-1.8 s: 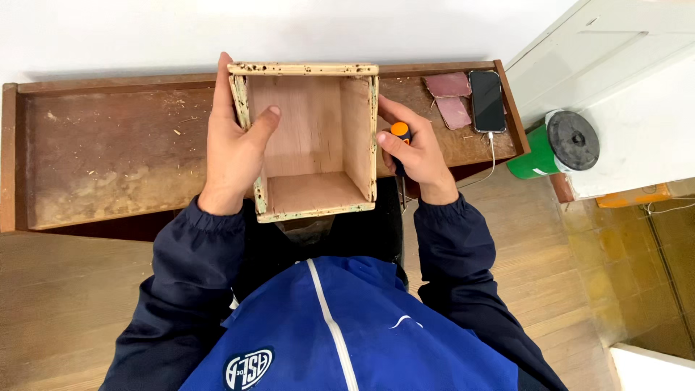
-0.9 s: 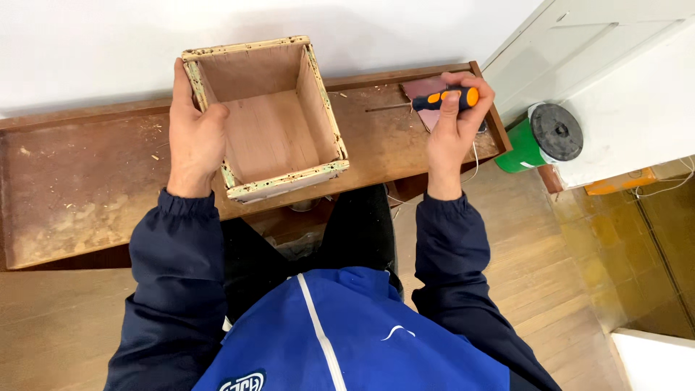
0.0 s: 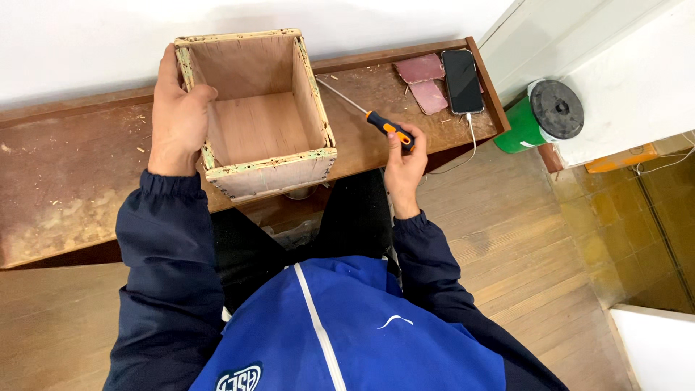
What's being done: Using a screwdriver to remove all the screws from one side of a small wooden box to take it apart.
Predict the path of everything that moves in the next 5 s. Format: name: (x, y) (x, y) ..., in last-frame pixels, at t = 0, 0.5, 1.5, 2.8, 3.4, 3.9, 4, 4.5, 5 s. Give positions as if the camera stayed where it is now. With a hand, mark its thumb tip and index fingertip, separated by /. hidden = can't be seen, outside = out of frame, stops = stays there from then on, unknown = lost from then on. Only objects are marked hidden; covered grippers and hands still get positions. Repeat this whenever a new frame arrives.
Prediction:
small wooden box: (256, 115) (258, 113) (254, 115) (261, 143) (259, 145) (259, 126) (259, 120) (257, 110) (257, 106)
black and orange screwdriver: (371, 117) (384, 130) stops
small metal screw: hidden hidden hidden hidden hidden (332, 174) (330, 168) (324, 149) (318, 140)
small metal screw: hidden hidden hidden hidden hidden (257, 197) (255, 189) (245, 166) (242, 156)
small metal screw: hidden hidden hidden hidden hidden hidden (350, 149) (345, 137) (340, 124)
small metal screw: hidden hidden hidden hidden (344, 93) (344, 108) (342, 100) (333, 84) (329, 82)
small metal screw: hidden hidden hidden hidden hidden (336, 74) (334, 67) (325, 57) (320, 55)
left hand: (207, 90)/(191, 41) (209, 89)/(191, 37) (291, 165)/(252, 166) (165, 134)/(188, 124) (171, 156)/(155, 114) (172, 128)/(183, 96) (171, 119)/(187, 88) (164, 112)/(209, 105) (145, 136)/(170, 100)
right hand: (393, 133)/(402, 127) (407, 151)/(415, 147) (396, 154)/(408, 142) (354, 137)/(340, 116) (349, 139)/(342, 114) (336, 157)/(345, 105) (333, 149)/(344, 94) (328, 126)/(337, 84) (352, 142)/(354, 104)

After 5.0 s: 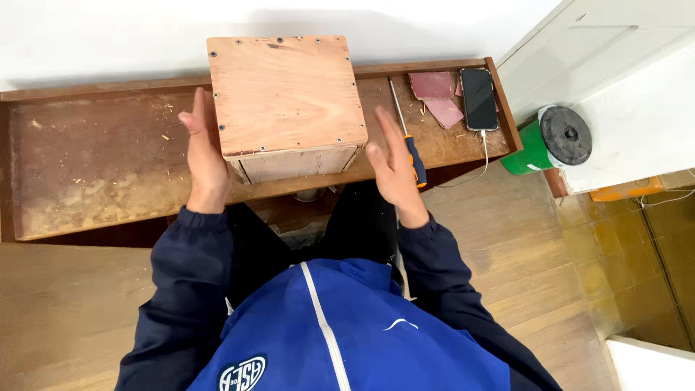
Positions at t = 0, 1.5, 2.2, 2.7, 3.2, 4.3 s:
black and orange screwdriver: (407, 136) (413, 21) (386, 46) (394, 47) (398, 49) (382, 52)
left hand: (175, 120)/(200, 89) (347, 124)/(355, 132) (344, 122)/(359, 125) (352, 129)/(345, 131) (354, 130)/(357, 130) (365, 135)/(343, 133)
right hand: (371, 144)/(375, 108) outside outside outside (463, 20)/(380, 27) (443, 30)/outside

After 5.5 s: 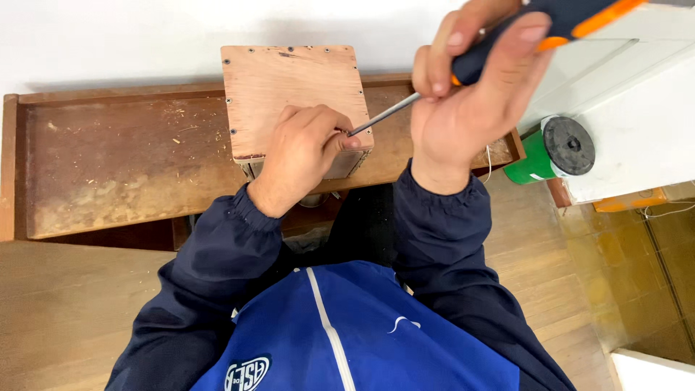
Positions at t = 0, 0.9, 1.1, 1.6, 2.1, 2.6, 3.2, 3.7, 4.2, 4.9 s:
black and orange screwdriver: (478, 65) (286, 48) (275, 53) (278, 55) (254, 62) (238, 76) (239, 61) (235, 73) (238, 68) (235, 73)
small metal screw: (347, 135) hidden hidden (194, 122) stops
left hand: (349, 132)/(343, 133) (184, 116)/(179, 104) (238, 131)/(237, 113) (279, 137)/(286, 131) (272, 141)/(277, 146) (280, 143)/(262, 146) (267, 138)/(266, 144) (279, 145)/(264, 143) (268, 139)/(267, 142) (278, 142)/(259, 139)
right hand: (528, 30)/(483, 29) (277, 29)/(264, 13) (247, 34)/(258, 18) (252, 43)/(263, 17) (223, 54)/(247, 16) (257, 58)/(219, 49) (248, 60)/(238, 25) (247, 73)/(239, 37) (243, 85)/(249, 37) (264, 79)/(232, 23)

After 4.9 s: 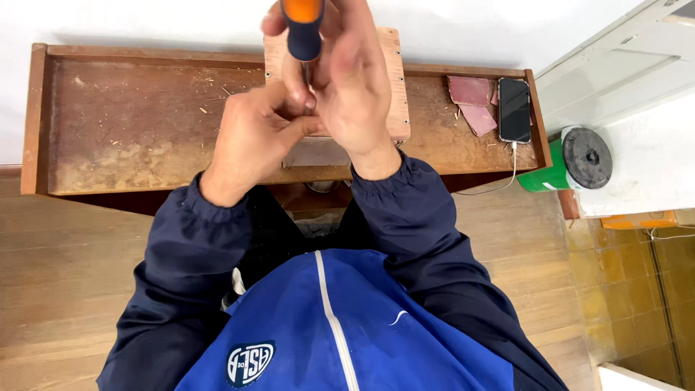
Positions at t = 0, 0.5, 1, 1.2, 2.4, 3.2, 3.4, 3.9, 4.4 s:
small wooden box: (335, 91) (335, 91) (335, 91) (335, 91) (343, 85) (350, 95) (346, 92) (343, 89) (341, 90)
black and orange screwdriver: (304, 41) (328, 30) (443, 16) (446, 22) (513, 28) (465, 45) (461, 42) (413, 34) (391, 39)
small metal screw: hidden (310, 130) hidden hidden hidden hidden (246, 119) stops
left hand: (318, 121)/(300, 116) (327, 147)/(307, 122) (256, 94)/(257, 92) (198, 97)/(203, 89) (274, 121)/(281, 82) (302, 102)/(286, 63) (362, 176)/(341, 126) (351, 160)/(338, 122) (348, 154)/(339, 119)
right hand: (335, 51)/outside (353, 32)/outside (490, 4)/outside (490, 8)/outside (553, 24)/outside (496, 46)/outside (489, 45)/outside (434, 43)/outside (389, 56)/outside

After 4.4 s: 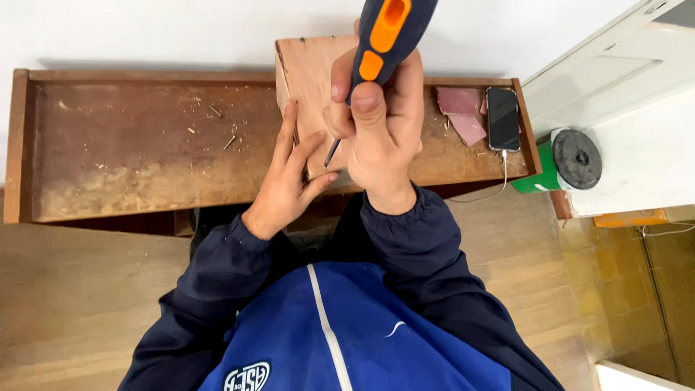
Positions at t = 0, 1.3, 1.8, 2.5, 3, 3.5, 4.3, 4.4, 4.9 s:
small wooden box: (326, 111) (341, 105) stops
black and orange screwdriver: (369, 72) (367, 67) (397, 72) (469, 53) (461, 50) (461, 56) (440, 66) (440, 63) (487, 67)
small metal screw: (325, 168) hidden (344, 160) hidden hidden hidden hidden hidden hidden
small metal screw: (378, 158) (378, 158) (378, 158) (378, 158) (378, 158) (378, 158) (387, 146) stops
left hand: (334, 174)/(324, 140) (341, 156)/(321, 149) (339, 158)/(327, 152) (318, 137)/(312, 134) (237, 132)/(231, 129) (208, 116)/(209, 110) (394, 148)/(374, 146) (393, 147)/(377, 140) (389, 156)/(378, 153)
right hand: (368, 90)/(364, 32) (357, 85)/(365, 41) (366, 77)/(371, 7) (467, 61)/outside (455, 60)/(459, 2) (451, 70)/(459, 24) (444, 96)/(451, 45) (438, 90)/(443, 47) (474, 83)/(477, 40)

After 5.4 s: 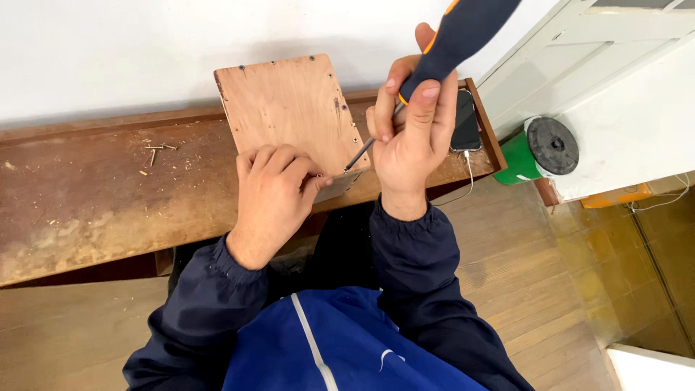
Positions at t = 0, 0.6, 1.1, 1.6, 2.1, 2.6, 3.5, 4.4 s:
black and orange screwdriver: (424, 76) (410, 75) (409, 87) (382, 94) (393, 99) (383, 83) (414, 86) (390, 142)
left hand: (329, 179)/(315, 180) (330, 169)/(310, 179) (194, 144)/(185, 161) (167, 125)/(157, 117) (355, 164)/(352, 169) (350, 159)/(353, 166) (356, 161)/(342, 163) (182, 166)/(181, 157)
right hand: (430, 88)/(422, 37) (397, 85)/(409, 45) (382, 94)/(412, 71) (398, 106)/(376, 59) (416, 122)/(381, 92) (397, 100)/(381, 62) (430, 96)/(421, 54) (378, 141)/(375, 140)

